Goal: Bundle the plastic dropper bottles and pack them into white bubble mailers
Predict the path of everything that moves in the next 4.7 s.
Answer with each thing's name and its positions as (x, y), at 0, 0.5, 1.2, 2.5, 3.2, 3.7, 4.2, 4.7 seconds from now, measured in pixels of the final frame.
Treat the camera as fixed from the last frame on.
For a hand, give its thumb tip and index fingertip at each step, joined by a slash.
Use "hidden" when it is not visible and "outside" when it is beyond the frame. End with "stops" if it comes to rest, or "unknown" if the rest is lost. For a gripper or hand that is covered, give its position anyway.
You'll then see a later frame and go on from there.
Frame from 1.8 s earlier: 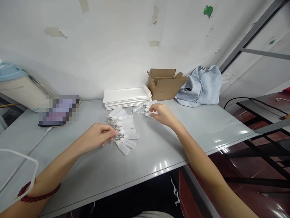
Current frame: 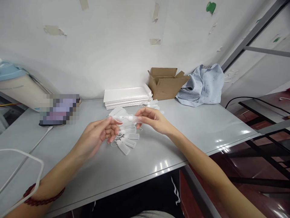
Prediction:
translucent plastic dropper bottle: (133, 119) (133, 124) (134, 128) (133, 127) (132, 125) (126, 122) stops
left hand: (114, 118)/(122, 124) (122, 128)/(120, 137) (124, 135)/(123, 144) (123, 132)/(124, 134) (123, 129)/(123, 133) (114, 117)/(112, 126) (111, 117)/(111, 114) (109, 116)/(110, 113)
right hand: (137, 118)/(136, 118) (137, 122)/(133, 122) (137, 126)/(134, 127) (134, 127)/(131, 127) (135, 120)/(133, 124) (149, 117)/(137, 114) (139, 122)/(134, 119) (148, 117)/(141, 115)

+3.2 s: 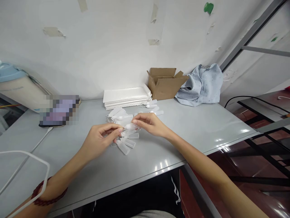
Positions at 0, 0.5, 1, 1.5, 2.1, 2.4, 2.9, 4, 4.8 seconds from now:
translucent plastic dropper bottle: (132, 125) (125, 123) (125, 123) (125, 123) hidden hidden hidden hidden hidden
left hand: (123, 129)/(122, 133) (113, 117)/(112, 126) (110, 117)/(111, 114) (109, 116)/(109, 114) (118, 122)/(120, 121) (122, 126)/(121, 133) (124, 129)/(124, 132) stops
right hand: (135, 120)/(132, 124) (148, 117)/(136, 114) (139, 122)/(133, 119) (147, 117)/(140, 115) (139, 114)/(134, 114) (137, 116)/(134, 116) (137, 118)/(134, 119) (137, 119)/(134, 121) (136, 121)/(133, 122)

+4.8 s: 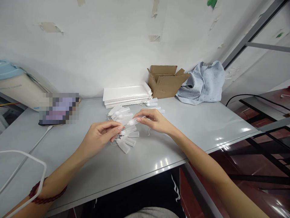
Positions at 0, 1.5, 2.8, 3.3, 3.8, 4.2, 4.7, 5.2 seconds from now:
translucent plastic dropper bottle: (135, 121) (133, 124) (132, 125) (130, 126) (130, 125) (130, 125) hidden hidden
translucent plastic dropper bottle: hidden hidden hidden (158, 124) (155, 124) (146, 128) (144, 127) (142, 130)
left hand: (123, 127)/(124, 132) (125, 131)/(124, 136) (122, 128)/(121, 132) (121, 129)/(119, 135) (115, 123)/(113, 132) (125, 132)/(126, 137) (127, 132)/(123, 142) (130, 131)/(125, 143)
right hand: (137, 119)/(133, 120) (134, 124)/(131, 123) (132, 129)/(130, 124) (157, 128)/(151, 123) (155, 128)/(152, 126) (144, 132)/(141, 130) (140, 134)/(138, 129) (136, 137)/(137, 133)

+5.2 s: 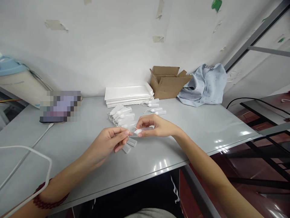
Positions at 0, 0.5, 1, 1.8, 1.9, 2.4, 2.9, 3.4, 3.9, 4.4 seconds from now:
translucent plastic dropper bottle: (144, 130) (144, 130) (144, 130) (140, 132) (140, 132) (141, 130) (140, 132) (130, 138) (129, 141) (130, 143)
left hand: (132, 131)/(126, 142) (131, 131)/(125, 144) (132, 132)/(126, 144) (130, 133)/(127, 143) (131, 133)/(127, 143) (130, 130)/(126, 141) (129, 137)/(125, 146) (119, 136)/(110, 147) (115, 137)/(113, 140) (119, 129)/(111, 137)
right hand: (138, 137)/(138, 133) (138, 137)/(139, 133) (138, 137)/(139, 134) (133, 138)/(135, 135) (133, 138)/(135, 135) (134, 135)/(136, 132) (133, 140)/(134, 136) (149, 112)/(150, 115) (161, 112)/(158, 112) (159, 116)/(157, 116)

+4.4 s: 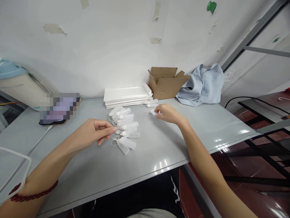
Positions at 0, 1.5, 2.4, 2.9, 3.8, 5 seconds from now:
translucent plastic dropper bottle: (156, 113) (137, 124) (134, 128) (133, 128) (132, 127) (126, 118)
left hand: (118, 129)/(110, 138) (124, 127)/(119, 140) (123, 127)/(118, 141) (124, 128)/(119, 141) (123, 127)/(118, 140) (110, 117)/(110, 121)
right hand: (158, 116)/(156, 116) (135, 129)/(131, 124) (131, 133)/(126, 126) (131, 132)/(125, 128) (131, 131)/(126, 125) (157, 113)/(151, 110)

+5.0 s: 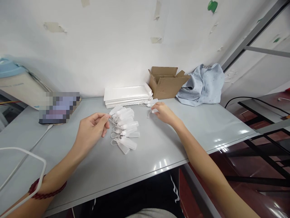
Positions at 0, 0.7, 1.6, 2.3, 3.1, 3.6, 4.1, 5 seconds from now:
translucent plastic dropper bottle: (155, 110) (148, 110) (141, 124) (140, 126) (138, 131) (137, 132) (138, 130) (134, 136)
left hand: (111, 116)/(111, 120) (118, 119)/(118, 125) (126, 129)/(122, 140) (126, 128)/(121, 140) (128, 133)/(122, 144) (128, 133)/(121, 144) (128, 133)/(121, 143) (123, 137)/(116, 146)
right hand: (157, 112)/(151, 110) (147, 112)/(145, 110) (137, 126)/(134, 125) (138, 129)/(134, 128) (137, 135)/(133, 133) (137, 136)/(131, 134) (137, 134)/(132, 132) (143, 115)/(141, 116)

